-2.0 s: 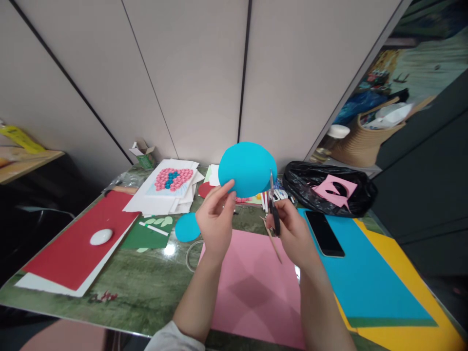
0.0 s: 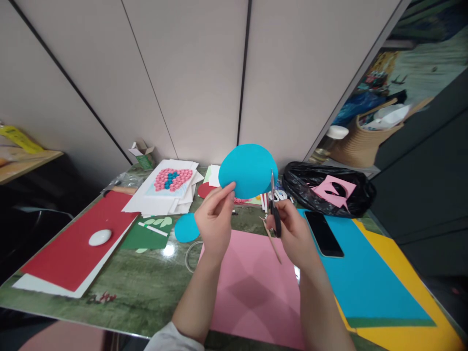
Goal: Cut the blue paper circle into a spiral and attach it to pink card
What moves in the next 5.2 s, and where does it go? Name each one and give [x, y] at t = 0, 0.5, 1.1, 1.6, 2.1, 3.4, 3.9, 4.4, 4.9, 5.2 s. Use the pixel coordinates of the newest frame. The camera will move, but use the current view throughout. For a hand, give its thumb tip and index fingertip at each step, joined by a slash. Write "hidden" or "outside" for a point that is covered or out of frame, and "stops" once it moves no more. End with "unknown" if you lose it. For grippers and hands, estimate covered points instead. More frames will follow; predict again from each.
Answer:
large blue paper circle: [248, 171] [245, 171] [252, 174] [249, 173] [247, 172] [253, 176] [249, 174] [246, 173] [255, 178] [254, 178]
left hand: [232, 194]/[232, 185] [236, 195]/[228, 180] [239, 197]/[234, 182] [236, 195]/[233, 183] [236, 196]/[230, 180] [241, 197]/[238, 188] [237, 196]/[230, 182] [238, 197]/[225, 178] [244, 200]/[236, 181] [243, 200]/[235, 182]

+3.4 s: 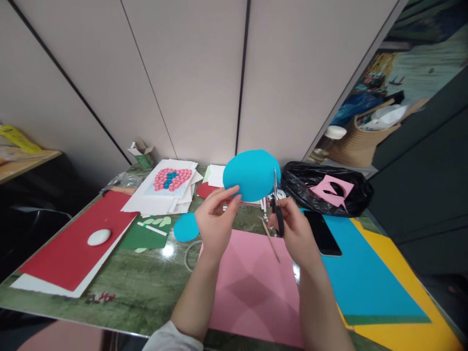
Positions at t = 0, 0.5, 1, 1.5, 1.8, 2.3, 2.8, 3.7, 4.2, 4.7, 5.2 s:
left hand: [239, 196]/[236, 187] [236, 195]/[229, 181] [237, 196]/[224, 178] [243, 199]/[235, 181] [242, 199]/[234, 181] [237, 196]/[234, 184] [237, 195]/[227, 178] [243, 199]/[233, 177] [239, 198]/[235, 184] [238, 197]/[235, 184] [233, 195]/[231, 184]

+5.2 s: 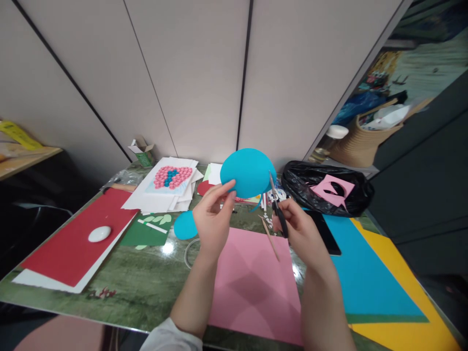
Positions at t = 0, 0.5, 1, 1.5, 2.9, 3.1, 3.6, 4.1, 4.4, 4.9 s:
black-handled scissors: [276, 205] [279, 206] [292, 212] [280, 209] [277, 206] [277, 207] [277, 207] [276, 206] [278, 208] [279, 209]
right hand: [272, 217]/[279, 220] [274, 218]/[280, 220] [294, 223]/[292, 227] [274, 215]/[282, 221] [274, 215]/[278, 220] [275, 214]/[279, 221] [275, 216]/[280, 222] [275, 218]/[279, 222] [274, 217]/[280, 223] [276, 215]/[281, 223]

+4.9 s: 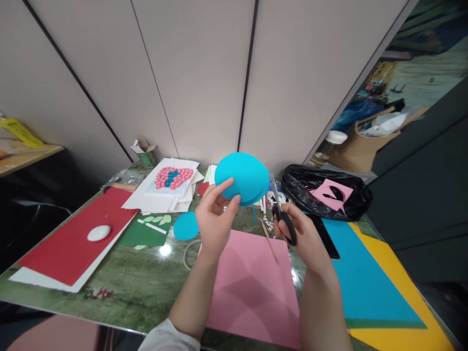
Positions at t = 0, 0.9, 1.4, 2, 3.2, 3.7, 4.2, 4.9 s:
black-handled scissors: [279, 211] [280, 212] [280, 211] [278, 209] [280, 210] [279, 209] [278, 208] [298, 220]
right hand: [276, 216]/[280, 225] [274, 217]/[280, 225] [275, 217]/[280, 225] [274, 217]/[279, 224] [275, 215]/[281, 224] [275, 216]/[282, 224] [276, 218]/[281, 224] [297, 227]/[306, 231]

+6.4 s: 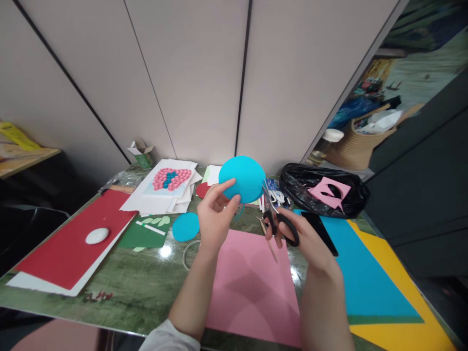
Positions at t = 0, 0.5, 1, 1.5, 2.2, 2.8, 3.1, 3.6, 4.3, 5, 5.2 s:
left hand: [239, 196]/[235, 181] [243, 199]/[242, 183] [243, 199]/[242, 183] [240, 199]/[242, 189] [241, 198]/[235, 179] [246, 201]/[242, 183] [246, 201]/[243, 182] [244, 200]/[242, 184] [241, 197]/[242, 187] [241, 199]/[235, 181] [244, 200]/[240, 183]

